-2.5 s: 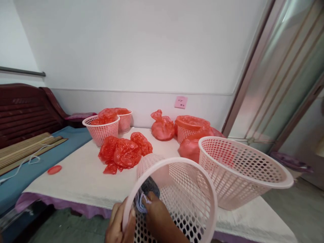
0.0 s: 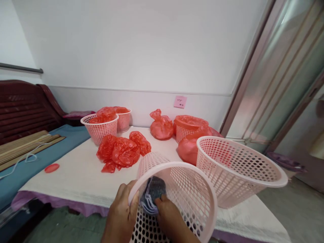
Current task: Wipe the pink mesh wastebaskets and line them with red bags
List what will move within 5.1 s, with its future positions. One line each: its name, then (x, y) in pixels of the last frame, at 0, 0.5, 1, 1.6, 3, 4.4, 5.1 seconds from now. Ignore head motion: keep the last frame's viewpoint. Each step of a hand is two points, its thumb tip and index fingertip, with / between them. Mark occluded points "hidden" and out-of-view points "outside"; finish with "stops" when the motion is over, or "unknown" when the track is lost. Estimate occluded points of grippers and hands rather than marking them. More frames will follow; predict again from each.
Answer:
pink mesh wastebasket: (171, 200) (173, 199) (165, 194) (162, 185) (151, 194) (164, 188) (163, 200)
blue-grey cleaning cloth: (153, 194) (157, 189) (152, 194) (143, 203) (144, 187) (140, 202) (162, 192)
left hand: (135, 194)/(138, 182) (135, 194)/(140, 182) (133, 167)/(135, 168) (130, 185)/(128, 180) (123, 190)/(127, 180) (130, 189)/(126, 180) (128, 186)/(130, 172)
right hand: (163, 211)/(156, 207) (159, 197)/(154, 192) unknown

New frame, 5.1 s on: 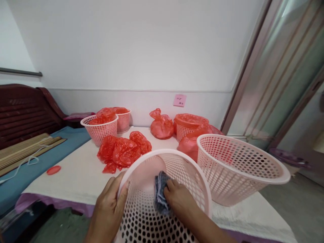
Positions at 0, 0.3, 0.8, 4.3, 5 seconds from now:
pink mesh wastebasket: (163, 199) (173, 200) (166, 199) hidden hidden
blue-grey cleaning cloth: (163, 191) (160, 198) (177, 168) hidden (160, 168)
left hand: (127, 186)/(129, 172) (136, 186)/(138, 172) (134, 180)/(135, 169) unknown
right hand: (168, 195)/(167, 195) (170, 209)/(166, 211) (186, 171)/(181, 166) unknown

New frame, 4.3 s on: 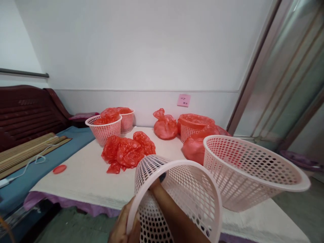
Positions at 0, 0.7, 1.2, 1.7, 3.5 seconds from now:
pink mesh wastebasket: hidden hidden (164, 197) (140, 185) (165, 195)
blue-grey cleaning cloth: hidden (165, 170) (145, 185) (224, 165) hidden

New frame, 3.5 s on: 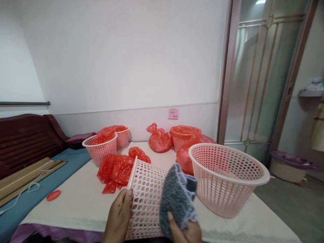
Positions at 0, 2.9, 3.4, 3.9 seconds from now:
pink mesh wastebasket: (151, 201) hidden hidden (143, 200)
blue-grey cleaning cloth: hidden (180, 197) (164, 198) (173, 194)

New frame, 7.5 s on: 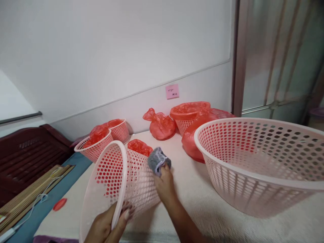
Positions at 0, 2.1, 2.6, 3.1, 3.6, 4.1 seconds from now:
pink mesh wastebasket: (120, 189) (128, 184) (127, 188) (126, 193) (134, 181) (131, 179)
blue-grey cleaning cloth: (159, 161) (159, 179) (164, 169) (147, 174) (133, 201) (140, 204)
left hand: (130, 214)/(135, 211) (151, 210)/(150, 188) unknown
right hand: (155, 173)/(151, 164) (144, 188)/(147, 180) (162, 176)/(158, 168) (149, 194)/(141, 178) (127, 220)/(122, 207) (122, 224)/(133, 192)

